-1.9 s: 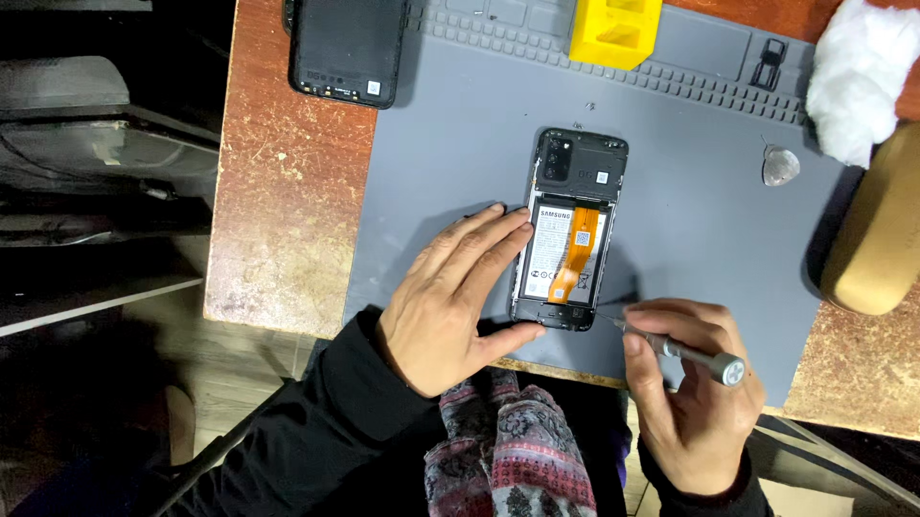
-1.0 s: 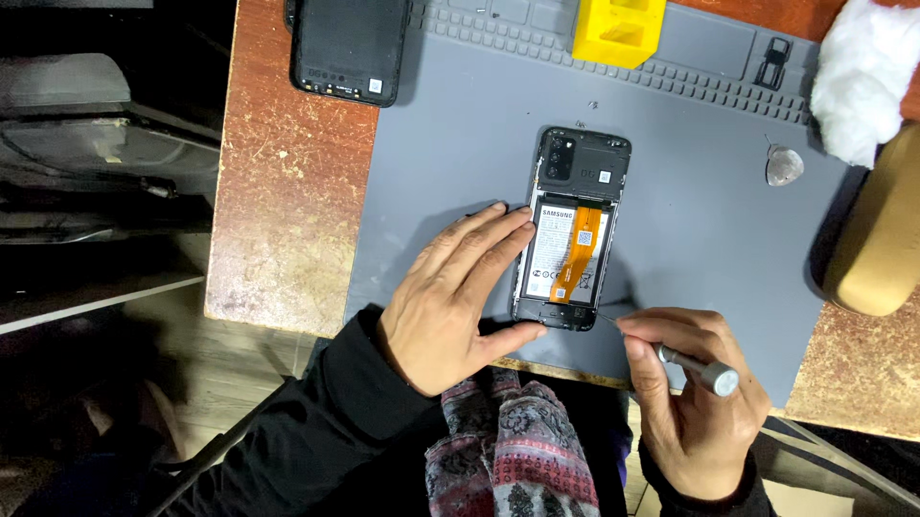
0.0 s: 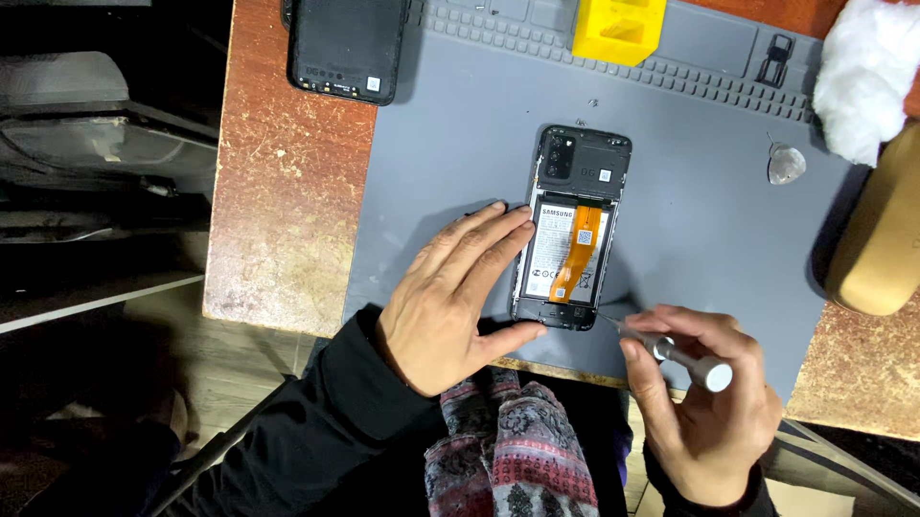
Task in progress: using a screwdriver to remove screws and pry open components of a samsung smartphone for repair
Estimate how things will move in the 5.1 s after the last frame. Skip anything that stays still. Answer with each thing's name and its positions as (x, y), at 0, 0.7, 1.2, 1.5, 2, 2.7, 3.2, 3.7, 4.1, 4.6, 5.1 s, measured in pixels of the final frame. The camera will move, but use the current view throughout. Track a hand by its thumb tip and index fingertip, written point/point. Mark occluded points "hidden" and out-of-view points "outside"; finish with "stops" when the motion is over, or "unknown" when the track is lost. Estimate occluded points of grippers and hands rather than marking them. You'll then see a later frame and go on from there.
silver precision screwdriver: (670, 352) (674, 353) (668, 345) (673, 347) (705, 347) (725, 110) (752, 131) (695, 367) (676, 370) (667, 372) (665, 373)
left hand: (549, 327)/(530, 225) (547, 326)/(530, 223) (547, 325)/(531, 225) (549, 326)/(529, 225) (548, 325)/(531, 224) (596, 157)/(599, 125) (602, 116)/(607, 115) (595, 134)/(590, 128) (560, 262)/(545, 250) (542, 272)/(529, 275) (541, 270)/(527, 273)
right hand: (630, 346)/(669, 318) (636, 337)/(638, 333) (631, 336)/(644, 322) (639, 332)/(643, 323) (664, 330)/(666, 322) (680, 99)/(690, 103) (706, 112)/(720, 118) (653, 357)/(675, 342) (641, 355)/(660, 349) (633, 356)/(644, 349) (630, 357)/(646, 348)

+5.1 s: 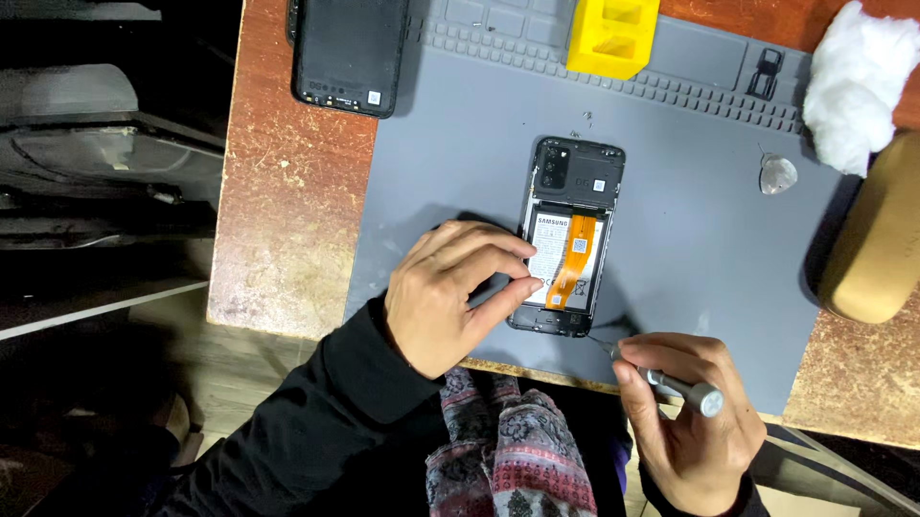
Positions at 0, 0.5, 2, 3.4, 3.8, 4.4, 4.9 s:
silver precision screwdriver: (657, 378) (649, 375) (645, 383) (653, 376) (661, 379) (747, 299) (713, 118)
left hand: (535, 276)/(522, 279) (533, 279)/(521, 279) (533, 277)/(517, 279) (529, 276)/(516, 279) (530, 276)/(517, 279) (544, 272)/(528, 262) (598, 136)/(600, 122)
right hand: (624, 361)/(639, 352) (619, 367)/(621, 359) (612, 370)/(628, 359) (620, 359)/(626, 350) (625, 363)/(637, 354) (690, 283)/(716, 271) (665, 111)/(675, 111)

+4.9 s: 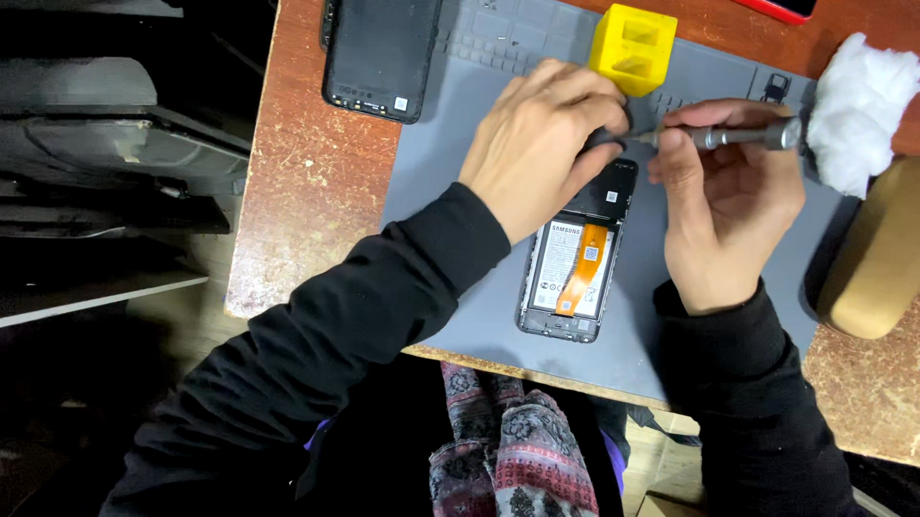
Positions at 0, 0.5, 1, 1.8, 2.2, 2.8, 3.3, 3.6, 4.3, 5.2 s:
silver precision screwdriver: (719, 136) (748, 241) (649, 375) (625, 379) (620, 389) (623, 373) stops
left hand: (607, 148)/(610, 136) (610, 140)/(604, 144) (593, 211)/(581, 204) (529, 276)/(531, 270) (528, 276)/(529, 270) stops
right hand: (674, 128)/(683, 128) (692, 229)/(687, 234) (608, 362)/(627, 355) (586, 376)/(611, 363) (571, 382)/(594, 368) (591, 374)/(608, 356) (570, 372)/(597, 353) (584, 366)/(598, 355) (574, 368)/(594, 355) (591, 364)/(599, 351)

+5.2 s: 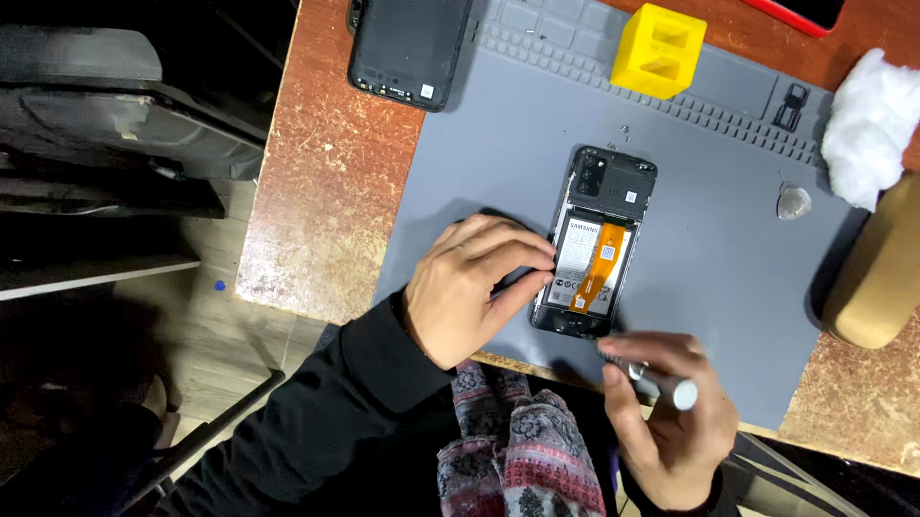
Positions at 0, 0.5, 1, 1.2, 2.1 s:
silver precision screwdriver: (644, 373) (640, 371) (662, 363) (689, 357) (778, 149)
left hand: (547, 271)/(547, 270) (548, 271)/(547, 271) (550, 270)/(549, 270) (553, 273)/(552, 270) (641, 133)/(634, 140)
right hand: (613, 363)/(621, 351) (607, 355)/(617, 344) (637, 358)/(646, 348) (657, 351)/(668, 340) (750, 130)/(750, 138)

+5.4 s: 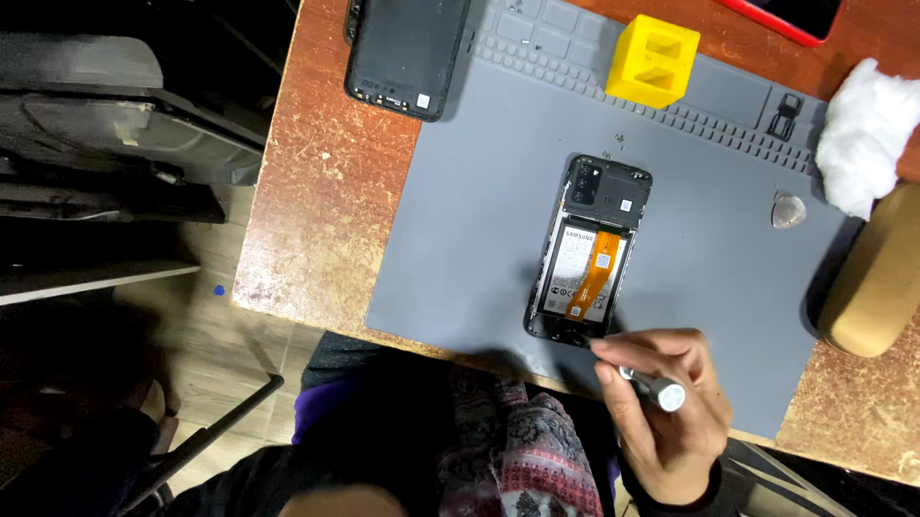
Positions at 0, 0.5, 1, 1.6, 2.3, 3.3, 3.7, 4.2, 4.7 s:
silver precision screwdriver: (632, 375) (625, 380) (635, 371) (630, 367) (633, 362) (633, 365) (637, 363) (628, 371) (653, 359)
left hand: (914, 341)/(881, 309) (556, 337)/(553, 271) stops
right hand: (600, 363)/(608, 342) (592, 365)/(605, 351) (607, 365)/(611, 351) (589, 361)/(615, 346) (604, 361)/(621, 347) (604, 363)/(619, 345) (609, 361)/(616, 342) (592, 360)/(604, 346) (632, 360)/(641, 341)

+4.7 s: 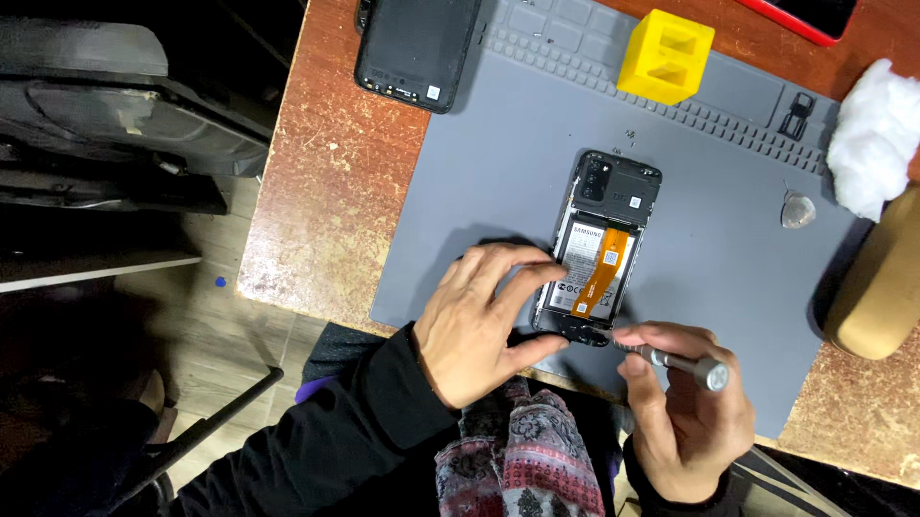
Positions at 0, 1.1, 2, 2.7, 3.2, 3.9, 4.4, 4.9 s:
silver precision screwdriver: (663, 358) (743, 159) (654, 356) (645, 356) (629, 356) (635, 349) (631, 341) (626, 345)
left hand: (563, 339)/(561, 271) (631, 142)/(634, 142) (594, 228)/(577, 227) (563, 267)/(555, 256) stops
right hand: (641, 358)/(651, 339) (711, 146)/(734, 155) (617, 348)/(635, 343) (609, 348)/(626, 342) (597, 356)/(627, 345) (594, 352)/(602, 334) (598, 346)/(618, 329) (585, 347)/(602, 328)

